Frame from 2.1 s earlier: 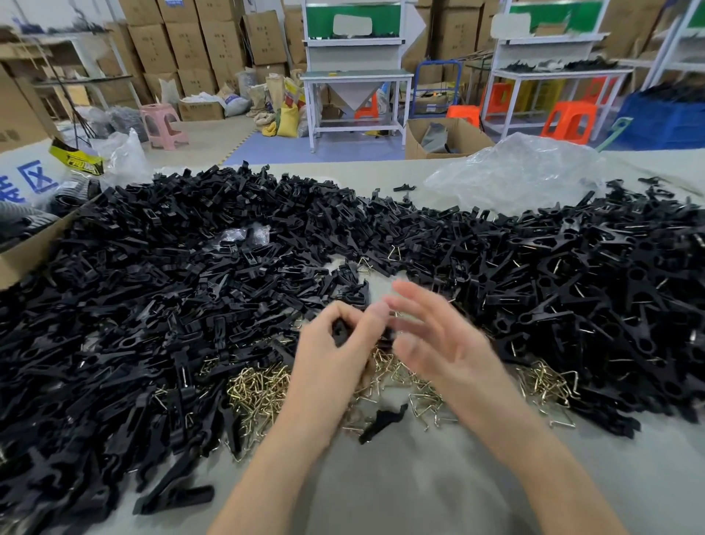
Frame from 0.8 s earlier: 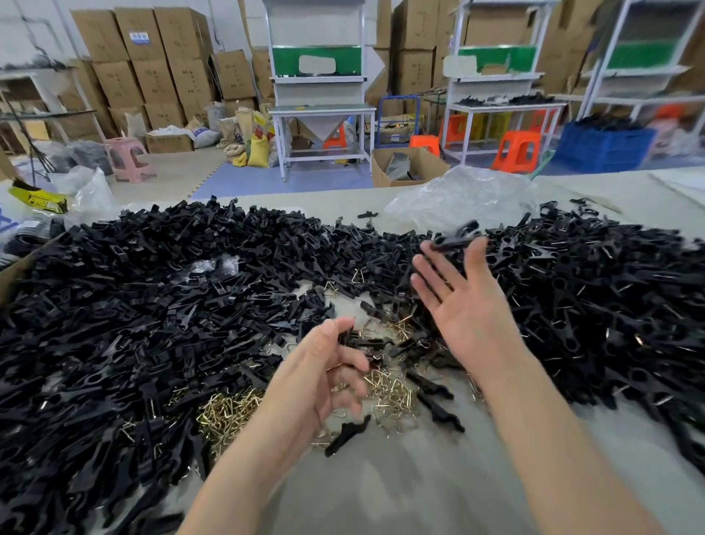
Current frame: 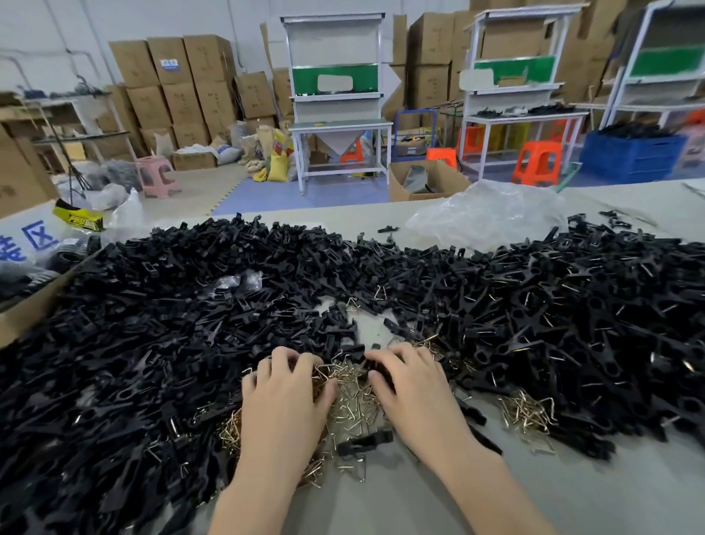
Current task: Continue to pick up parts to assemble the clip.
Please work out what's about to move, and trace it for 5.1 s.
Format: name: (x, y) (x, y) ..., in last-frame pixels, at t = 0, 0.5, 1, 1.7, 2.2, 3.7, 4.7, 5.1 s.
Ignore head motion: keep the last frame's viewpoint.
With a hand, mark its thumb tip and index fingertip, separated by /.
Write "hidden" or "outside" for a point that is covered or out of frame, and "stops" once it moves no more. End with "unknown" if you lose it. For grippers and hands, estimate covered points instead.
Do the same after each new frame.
black plastic clip half: hidden hidden hidden (318, 337) (340, 344) (361, 347) (337, 328) (337, 329)
black plastic clip half: hidden hidden hidden (384, 333) (374, 342) (368, 333) (329, 317) (330, 318)
left hand: (332, 390)/(315, 376) (328, 376)/(318, 351) (330, 361)/(324, 355) (336, 346)/(328, 317) (341, 349)/(353, 335) (364, 355)/(365, 330) (329, 340)/(322, 314) (330, 341)/(325, 315)
right hand: (369, 366)/(363, 346) (360, 381)/(350, 351) (372, 373)/(356, 349) (383, 351)/(386, 314) (367, 358)/(358, 330) (380, 346)/(373, 332) (373, 362)/(372, 358) (382, 351)/(378, 341)

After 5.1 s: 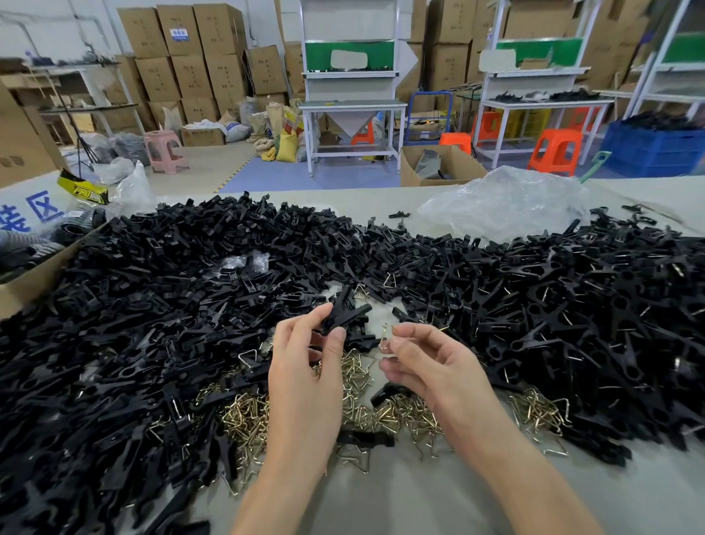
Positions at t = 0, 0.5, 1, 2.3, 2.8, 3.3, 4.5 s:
black plastic clip half: (347, 318) (347, 317) (380, 342) (400, 356) (418, 353) (415, 357) hidden
black plastic clip half: (339, 306) (339, 305) (380, 328) hidden hidden hidden hidden
brass wire spring: (386, 341) (391, 354) (407, 325) hidden hidden hidden hidden
left hand: (338, 330)/(334, 302) (339, 328)/(335, 302) (369, 347)/(373, 322) (374, 375)/(409, 347) (406, 404)/(425, 332) (406, 406)/(421, 334) (423, 417)/(405, 349)
right hand: (393, 343)/(388, 332) (402, 349)/(381, 339) (413, 336)/(411, 314) (378, 370)/(358, 327) (391, 357)/(380, 352) (386, 349)/(376, 357) (422, 354)/(399, 329)

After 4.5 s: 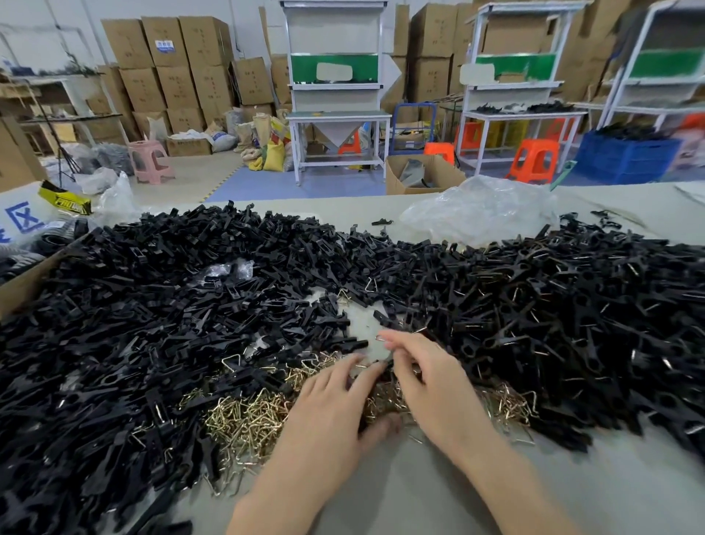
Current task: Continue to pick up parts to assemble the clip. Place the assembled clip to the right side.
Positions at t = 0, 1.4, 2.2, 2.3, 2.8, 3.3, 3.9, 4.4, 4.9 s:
black plastic clip half: hidden (358, 357) (354, 357) (355, 360) (348, 351) (353, 333) (364, 332) (376, 335) (342, 322)
black plastic clip half: hidden (382, 355) (392, 321) (395, 319) (389, 323) (376, 335) (375, 345) hidden hidden
left hand: (399, 411)/(383, 348) (363, 368)/(381, 349) (364, 359)/(359, 360) (368, 362)/(362, 363) (357, 353)/(359, 326) (342, 345)/(361, 321) (355, 347)/(358, 339) (374, 357)/(375, 331) (338, 338)/(335, 316)
right hand: (399, 352)/(377, 329) (375, 365)/(374, 357) (404, 334)/(388, 366) (408, 331)/(389, 360) (397, 337)/(382, 334) (376, 353)/(368, 347) (370, 358)/(367, 353) (380, 347)/(374, 343) (357, 390)/(358, 363)

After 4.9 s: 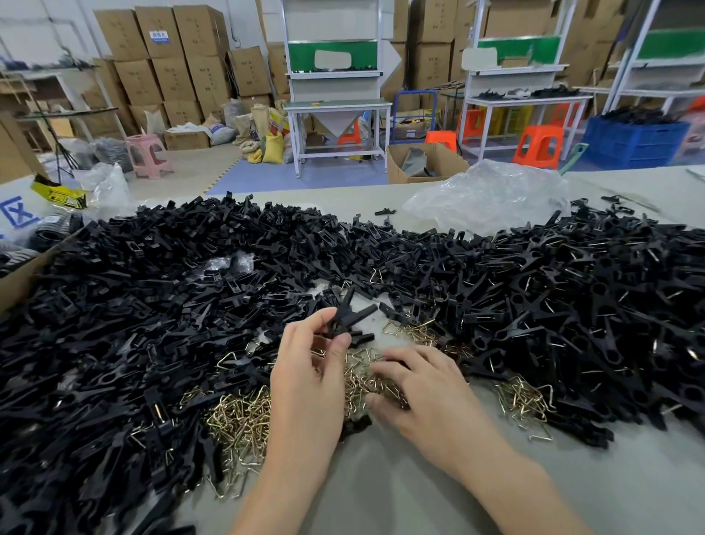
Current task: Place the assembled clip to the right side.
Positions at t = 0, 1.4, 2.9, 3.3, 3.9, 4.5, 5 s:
black plastic clip half: (347, 317) (368, 325) (385, 344) (427, 372) (421, 356) (419, 370) (425, 362)
brass wire spring: hidden (424, 320) (394, 332) hidden hidden hidden hidden
left hand: (343, 334)/(340, 311) (361, 342)/(364, 316) (365, 352)/(386, 324) (392, 376)/(425, 356) (393, 386)/(402, 328) (429, 383)/(436, 353) (415, 360)/(425, 355)
right hand: (364, 387)/(364, 358) (419, 322)/(399, 320) (396, 341)/(390, 319) (392, 357)/(369, 309) (384, 361)/(385, 360) (378, 371)/(397, 372) (389, 343)/(410, 376)

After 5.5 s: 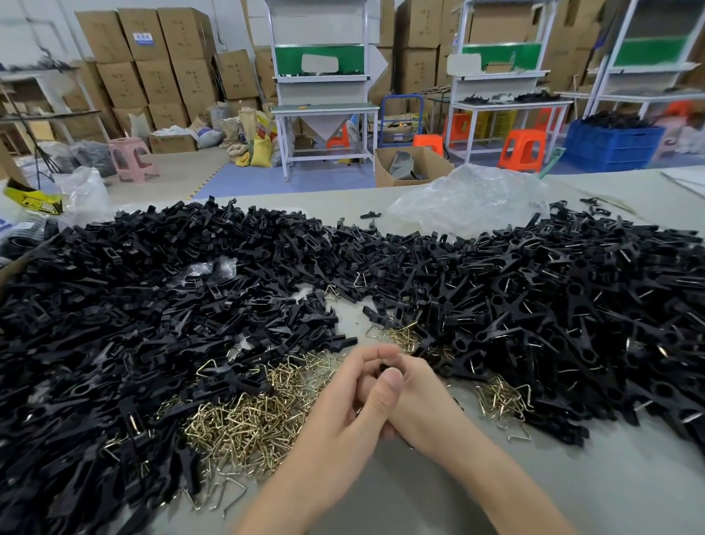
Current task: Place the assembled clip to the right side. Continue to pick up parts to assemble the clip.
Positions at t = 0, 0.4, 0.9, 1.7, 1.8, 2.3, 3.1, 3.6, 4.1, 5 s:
black plastic clip half: (384, 370) (379, 368) (472, 271) hidden hidden hidden hidden hidden hidden hidden
black plastic clip half: hidden hidden hidden hidden hidden (348, 341) (331, 363) (327, 350) (334, 352) (347, 342)
left hand: (398, 380)/(407, 356) (390, 374)/(399, 346) (366, 365)/(373, 330) (327, 363)/(299, 321) (329, 357)/(312, 314) (354, 347)/(344, 326) (341, 371)/(347, 352) (330, 355)/(341, 336) (342, 357)/(352, 338) (328, 347)/(336, 347)
right hand: (354, 382)/(364, 403) (349, 371)/(360, 396) (484, 237)/(441, 255) (350, 375)/(341, 346) (352, 376)/(343, 348) (366, 362)/(360, 326) (361, 354)/(348, 348) (374, 344)/(364, 335) (356, 341)/(360, 334) (352, 350)/(346, 331)

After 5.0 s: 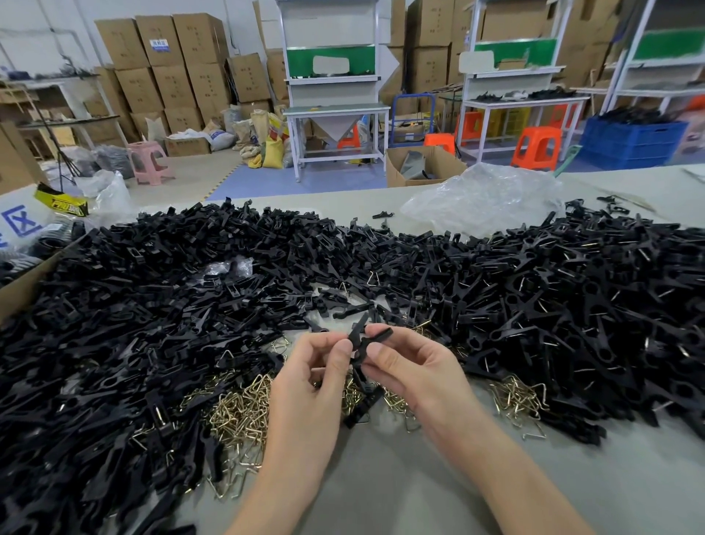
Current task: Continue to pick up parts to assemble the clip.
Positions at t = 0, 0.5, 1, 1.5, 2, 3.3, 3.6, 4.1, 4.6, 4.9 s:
black plastic clip half: (362, 339) (365, 337) (328, 321) (330, 320) (337, 326) (373, 350) (398, 376) (400, 366) (387, 377) (386, 383)
brass wire spring: hidden hidden hidden hidden (378, 367) (386, 349) hidden hidden hidden hidden
left hand: (345, 344)/(353, 344) (365, 356)/(366, 339) (323, 337)/(316, 312) (325, 339)/(319, 312) (331, 344)/(326, 316) (358, 359)/(374, 336) (378, 379)/(402, 357) (376, 384)/(395, 341) (381, 383)/(390, 361) (384, 400)/(402, 368)
right hand: (368, 347)/(362, 328) (374, 346)/(366, 328) (358, 378)/(358, 360) (370, 375)/(359, 361) (377, 367)/(368, 362) (380, 343)/(371, 348) (376, 361)/(341, 343) (352, 372)/(374, 375) (358, 400)/(370, 384) (357, 401)/(374, 391)

